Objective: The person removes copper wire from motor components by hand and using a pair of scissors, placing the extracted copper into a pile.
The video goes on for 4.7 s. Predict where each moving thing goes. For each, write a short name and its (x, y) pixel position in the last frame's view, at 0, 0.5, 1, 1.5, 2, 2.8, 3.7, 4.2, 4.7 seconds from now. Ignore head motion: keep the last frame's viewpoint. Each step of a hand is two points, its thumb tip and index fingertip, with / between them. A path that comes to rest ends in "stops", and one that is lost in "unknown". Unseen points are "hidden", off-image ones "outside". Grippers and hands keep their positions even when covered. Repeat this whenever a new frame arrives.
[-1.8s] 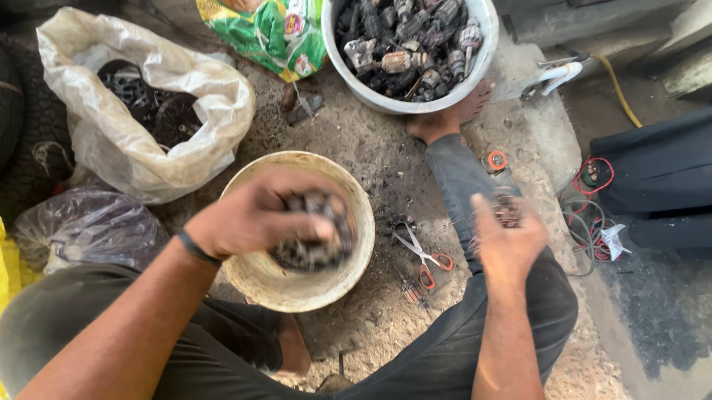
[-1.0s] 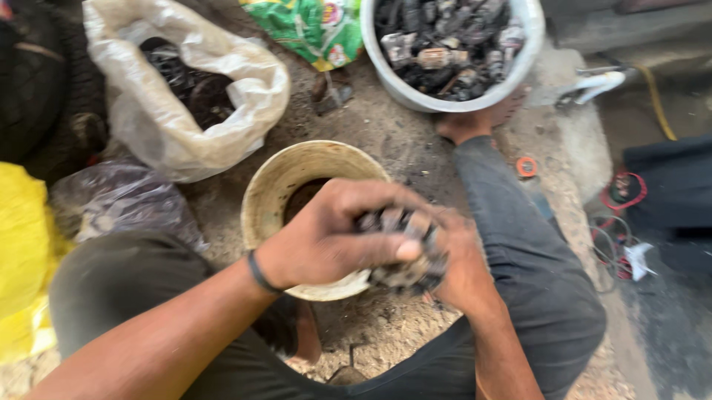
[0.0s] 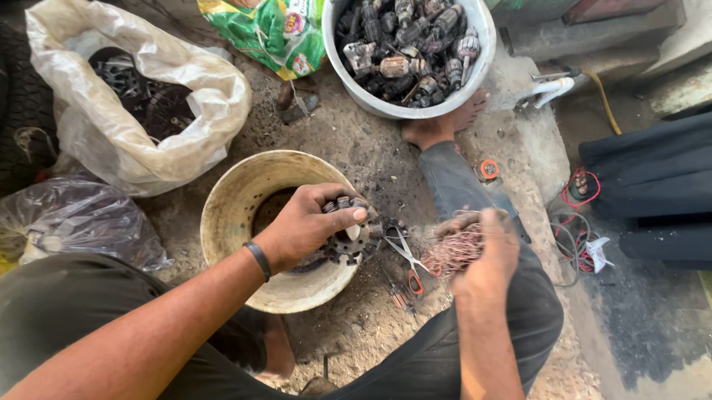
round slotted metal motor core: (349, 230) (352, 228) (344, 217) (339, 210) (345, 225) (323, 207) (371, 263) (341, 226) (353, 230)
tangled copper wire bundle: (456, 249) (388, 264) (410, 264) (417, 258) (425, 248) (427, 258) (466, 238) (474, 243) (400, 258)
left hand: (363, 213)/(367, 213) (368, 212)/(371, 209) (365, 214)/(359, 206) (351, 189)/(350, 187) (361, 214)/(361, 206) (346, 206)/(342, 186) (378, 280)/(377, 257) (361, 220)/(353, 212) (368, 225)/(364, 212)
right hand: (484, 210)/(478, 208) (367, 273)/(363, 239) (408, 241)/(403, 236) (396, 251)/(403, 239) (428, 219)/(425, 222) (445, 228)/(443, 234) (503, 222)/(493, 217) (483, 212)/(484, 218) (374, 250)/(375, 221)

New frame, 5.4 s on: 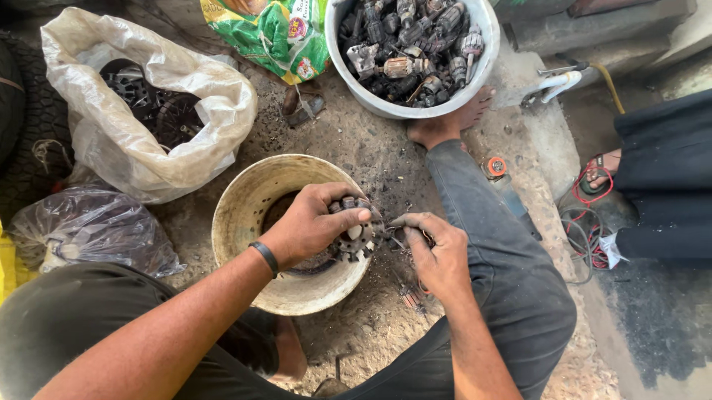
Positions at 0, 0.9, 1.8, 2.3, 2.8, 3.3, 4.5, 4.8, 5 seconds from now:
round slotted metal motor core: (354, 229) (343, 201) (367, 256) (352, 233) (353, 222) (333, 198) (289, 179) (297, 217) (303, 216)
tangled copper wire bundle: (423, 247) (438, 244) (441, 233) (404, 274) (413, 251) (447, 238) (488, 238) (488, 241) (483, 236)
left hand: (366, 211)/(365, 206) (352, 193)/(354, 183) (383, 263)/(386, 245) (368, 225)/(367, 213) (362, 213)/(363, 199) (346, 195)/(344, 187) (304, 175)/(304, 168) (312, 221)/(307, 202) (319, 223)/(316, 202)
right hand: (410, 231)/(399, 222) (447, 212)/(440, 205) (431, 221)/(427, 212) (388, 254)/(385, 245) (406, 232)/(406, 231) (440, 216)/(441, 218) (493, 210)/(495, 215) (509, 209)/(510, 212) (514, 211)/(508, 209)

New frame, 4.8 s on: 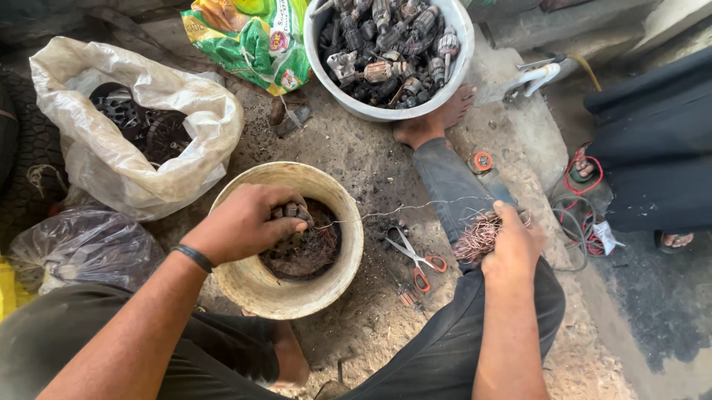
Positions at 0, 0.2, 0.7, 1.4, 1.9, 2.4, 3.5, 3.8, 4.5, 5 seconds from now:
round slotted metal motor core: (287, 222) (293, 222) (294, 209) (318, 238) (332, 243) (319, 209) (300, 211) (308, 219) (324, 237) (326, 223)
tangled copper wire bundle: (481, 237) (476, 233) (480, 237) (427, 241) (398, 263) (416, 257) (444, 244) (460, 230) (380, 262) (397, 257)
left hand: (302, 225)/(296, 207) (309, 227)/(305, 207) (313, 209)/(306, 191) (340, 236)/(328, 228) (348, 235)/(349, 221) (333, 206)/(332, 198) (313, 197)/(308, 187) (327, 212)/(320, 200) (343, 232)/(338, 219) (344, 216)/(345, 209)
right hand: (500, 203)/(501, 207) (504, 206)/(498, 203) (516, 201)/(508, 212) (426, 229)/(418, 196) (374, 245)/(368, 234) (408, 227)/(402, 221) (447, 206)/(445, 198) (444, 208)/(447, 193) (361, 252)/(349, 216) (372, 246)/(368, 238)

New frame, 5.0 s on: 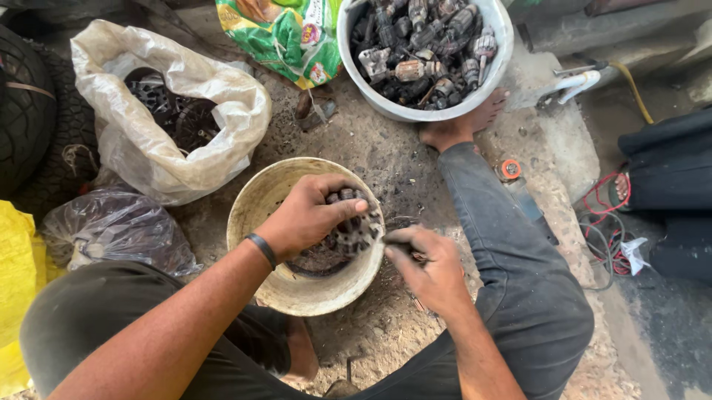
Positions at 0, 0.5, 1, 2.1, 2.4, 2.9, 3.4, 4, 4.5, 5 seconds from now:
round slotted metal motor core: (349, 221) (335, 208) (349, 227) (366, 228) (359, 225) (363, 236) (356, 235) (357, 243) (356, 234) (361, 235)
tangled copper wire bundle: (418, 259) (440, 267) (443, 255) (409, 256) (426, 261) (422, 268) (432, 254) (456, 252) (410, 256) (415, 262)
left hand: (368, 214)/(368, 207) (356, 205)/(353, 190) (367, 224)/(361, 210) (378, 221)/(377, 206) (374, 213)/(372, 202) (382, 233)/(383, 218) (373, 235)/(371, 218) (371, 237)/(373, 225) (373, 227)/(370, 216) (379, 231)/(378, 217)
right hand: (393, 247)/(389, 238) (422, 234)/(414, 224) (435, 226)/(430, 218) (386, 250)/(386, 229) (404, 242)/(403, 234) (415, 230)/(412, 225) (434, 219)/(431, 216) (456, 213)/(455, 210) (389, 243)/(386, 219) (410, 230)/(407, 226)

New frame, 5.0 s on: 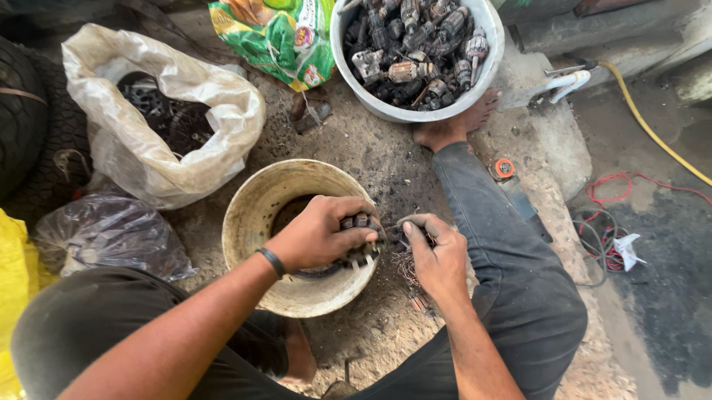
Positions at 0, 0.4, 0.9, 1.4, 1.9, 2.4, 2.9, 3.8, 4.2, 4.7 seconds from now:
tangled copper wire bundle: (412, 262) (428, 256) (416, 256) (414, 265) (410, 269) (428, 262) (414, 258) (429, 265) (431, 249) (419, 258)
left hand: (374, 232)/(373, 218) (367, 221)/(364, 205) (371, 224)/(372, 213) (371, 217)/(370, 209) (370, 219)/(370, 206) (376, 228)/(378, 212) (372, 222)/(375, 215) (369, 233)/(367, 217) (372, 229)/(371, 215) (372, 222)/(369, 206)
right hand: (406, 230)/(402, 226) (427, 219)/(424, 218) (396, 243)/(394, 214) (398, 237)/(398, 236) (410, 229)/(408, 238) (430, 215)/(427, 224) (394, 238)/(390, 221) (428, 222)/(428, 220) (410, 233)/(431, 191) (396, 242)/(400, 235)

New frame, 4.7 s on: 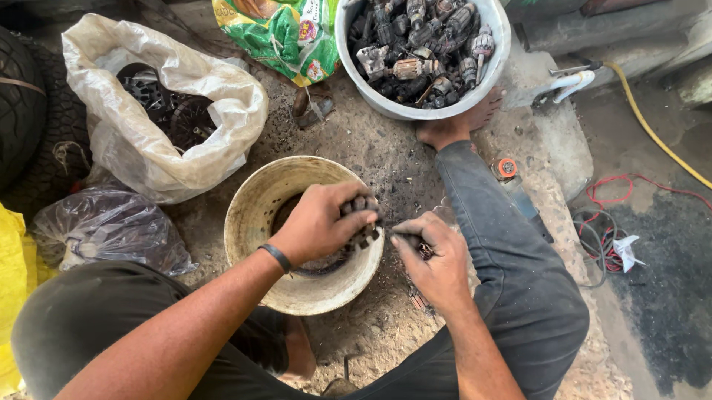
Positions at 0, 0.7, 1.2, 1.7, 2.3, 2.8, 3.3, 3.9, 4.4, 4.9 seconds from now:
round slotted metal motor core: (358, 221) (355, 226) (342, 218) (366, 233) (355, 225) (335, 230) (322, 205) (377, 207) (430, 210) (430, 210)
tangled copper wire bundle: (422, 256) (425, 260) (441, 246) (416, 270) (447, 263) (460, 248) (477, 252) (479, 264) (477, 249) (369, 172)
left hand: (375, 219)/(372, 202) (371, 224)/(369, 207) (359, 204)/(353, 192) (383, 237)/(383, 216) (368, 218)/(372, 210) (351, 226)/(358, 217) (340, 194)/(336, 178) (399, 166)/(401, 160) (488, 284)/(483, 221) (395, 153)/(378, 122)
right hand: (399, 239)/(403, 232) (420, 224)/(420, 223) (421, 226)/(434, 194) (409, 229)/(407, 226) (451, 217)/(448, 215) (484, 207)/(482, 205) (498, 212)/(509, 198) (510, 228)/(524, 197) (543, 255)/(501, 204) (418, 284)/(415, 270)

